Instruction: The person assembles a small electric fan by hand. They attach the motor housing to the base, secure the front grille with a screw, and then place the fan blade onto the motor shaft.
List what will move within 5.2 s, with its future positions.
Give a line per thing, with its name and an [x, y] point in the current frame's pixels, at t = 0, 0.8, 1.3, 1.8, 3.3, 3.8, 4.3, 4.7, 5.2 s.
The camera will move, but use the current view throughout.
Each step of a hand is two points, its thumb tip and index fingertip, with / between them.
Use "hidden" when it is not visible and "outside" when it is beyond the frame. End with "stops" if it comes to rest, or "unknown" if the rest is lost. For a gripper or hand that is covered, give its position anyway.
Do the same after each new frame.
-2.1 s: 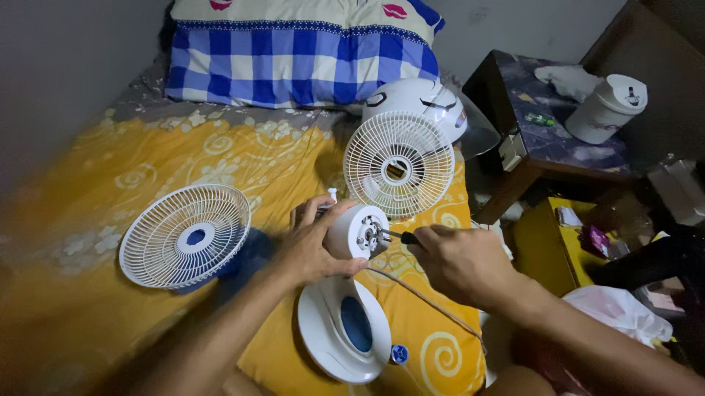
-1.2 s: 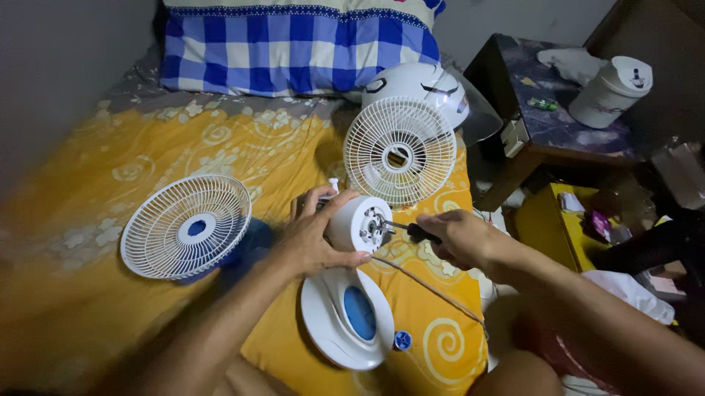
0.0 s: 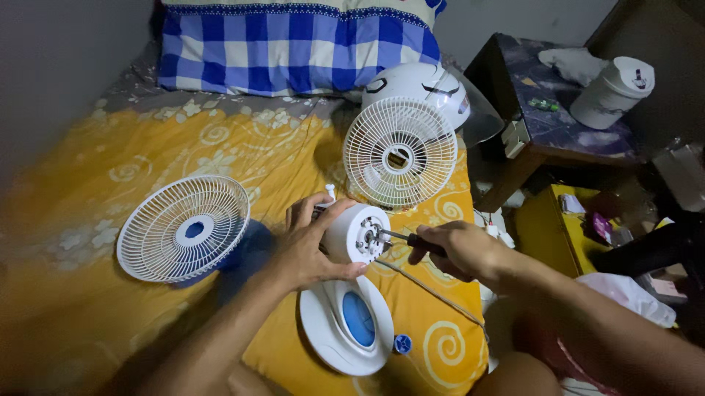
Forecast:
right hand: [419, 227]/[416, 257] [420, 262]/[429, 245] [433, 262]/[412, 239] [415, 241]/[417, 268] [423, 260]/[435, 251] [415, 262]/[425, 242] [416, 237]/[413, 265] [415, 252]/[423, 251] [420, 264]/[429, 252]

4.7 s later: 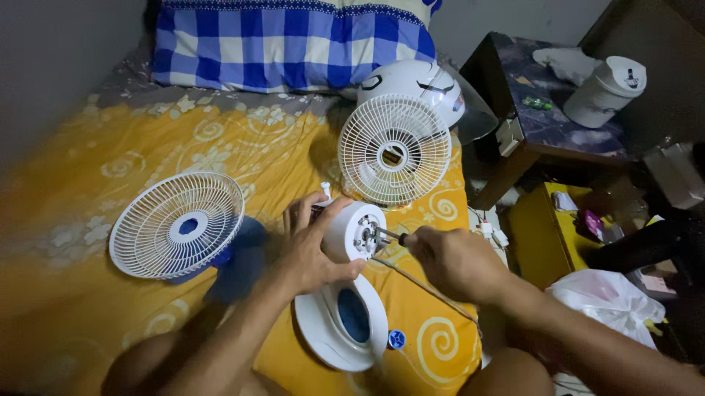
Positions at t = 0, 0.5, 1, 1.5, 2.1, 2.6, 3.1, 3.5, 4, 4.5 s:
black-handled screwdriver: [404, 239] [406, 240] [407, 246] [396, 259] [395, 261] [395, 259] [392, 259] [398, 256] [391, 256] [388, 259]
right hand: [412, 247]/[420, 246] [417, 260]/[426, 248] [421, 272]/[421, 246] [404, 279]/[404, 258] [404, 280]/[402, 257] [404, 279]/[402, 253] [408, 281]/[410, 265] [415, 281]/[421, 259] [401, 260]/[412, 260] [394, 248]/[393, 277]

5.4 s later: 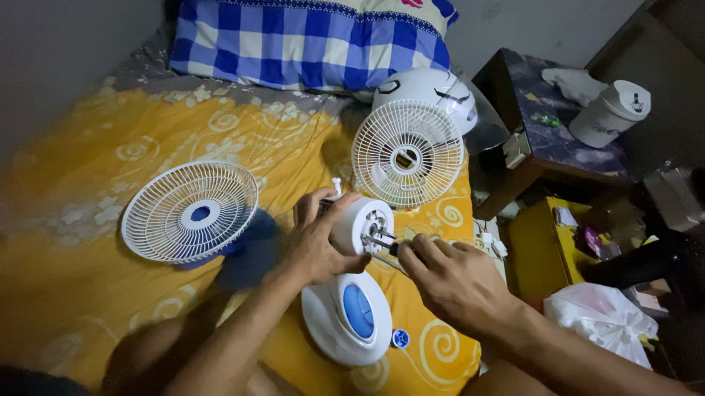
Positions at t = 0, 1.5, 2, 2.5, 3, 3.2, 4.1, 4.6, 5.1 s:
black-handled screwdriver: [395, 250] [400, 248] [404, 252] [411, 261] [409, 258] [408, 263] [408, 252] stops
left hand: [368, 262]/[356, 194] [374, 251]/[321, 198] [381, 256]/[324, 206] [380, 263]/[334, 203] [378, 265]/[334, 206] [380, 264]/[335, 203] [383, 259]/[334, 202] stops
right hand: [412, 271]/[404, 248] [398, 262]/[421, 242] [405, 244]/[419, 269] [414, 251]/[412, 273] [411, 259]/[411, 281] [411, 271]/[419, 276] [409, 259]/[421, 257] [411, 273]/[425, 259] [412, 274]/[431, 257]

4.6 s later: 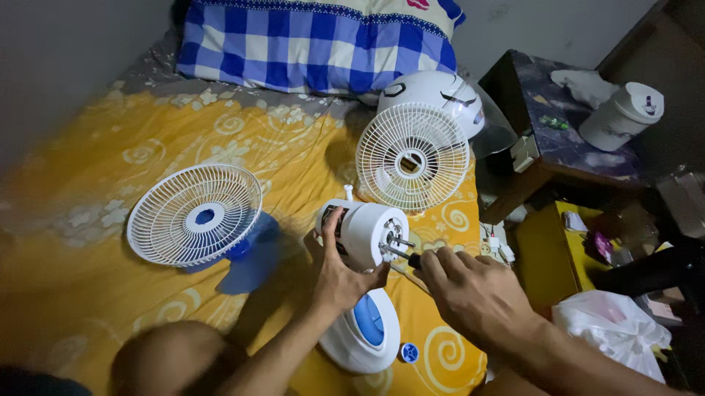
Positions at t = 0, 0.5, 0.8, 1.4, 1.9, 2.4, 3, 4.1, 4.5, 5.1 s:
black-handled screwdriver: [414, 260] [416, 260] [411, 259] [409, 257] [410, 255] [409, 258] [408, 256] [408, 257] [403, 257] [401, 251]
right hand: [417, 280]/[431, 265] [417, 280]/[437, 263] [413, 248]/[413, 280] [416, 250]/[416, 288] [422, 271]/[425, 255] [424, 276]/[419, 257] [422, 276]/[424, 262] [420, 282]/[435, 251] [416, 249]/[412, 273] [408, 243]/[407, 272]

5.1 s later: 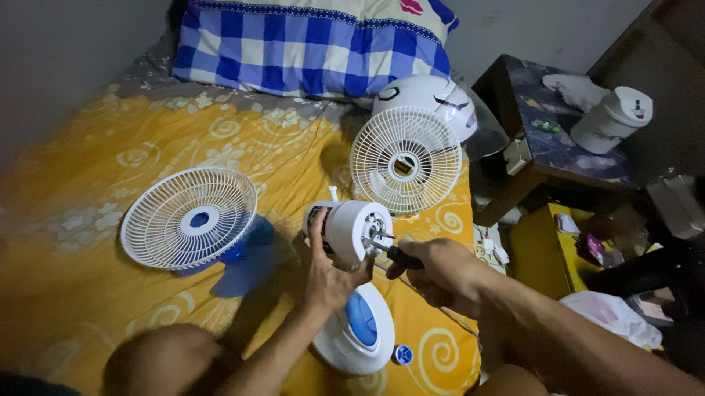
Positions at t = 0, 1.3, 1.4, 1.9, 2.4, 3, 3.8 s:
black-handled screwdriver: [395, 254] [409, 259] [406, 262] [401, 259] stops
right hand: [402, 246]/[402, 275] [418, 269]/[436, 264] [414, 279]/[427, 267] [407, 275]/[419, 264] [403, 274]/[418, 265] [401, 259]/[395, 257] [409, 254]/[408, 287]

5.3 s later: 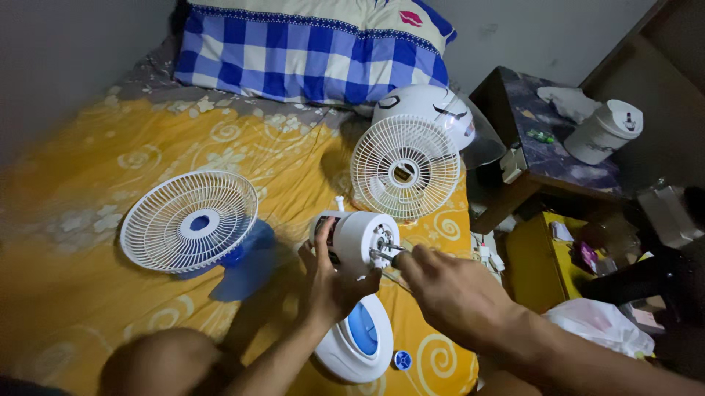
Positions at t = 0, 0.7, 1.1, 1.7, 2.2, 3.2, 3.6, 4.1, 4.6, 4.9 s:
black-handled screwdriver: [398, 261] [398, 259] [398, 259] [395, 259] [425, 256] [415, 254] stops
right hand: [419, 289]/[413, 267] [422, 289]/[408, 261] [404, 254]/[418, 280] [397, 261]/[401, 280] [425, 264]/[423, 250] [413, 265]/[411, 246] [424, 271]/[408, 244] [408, 271]/[425, 256] [417, 257]/[429, 257] [431, 268]/[434, 257]

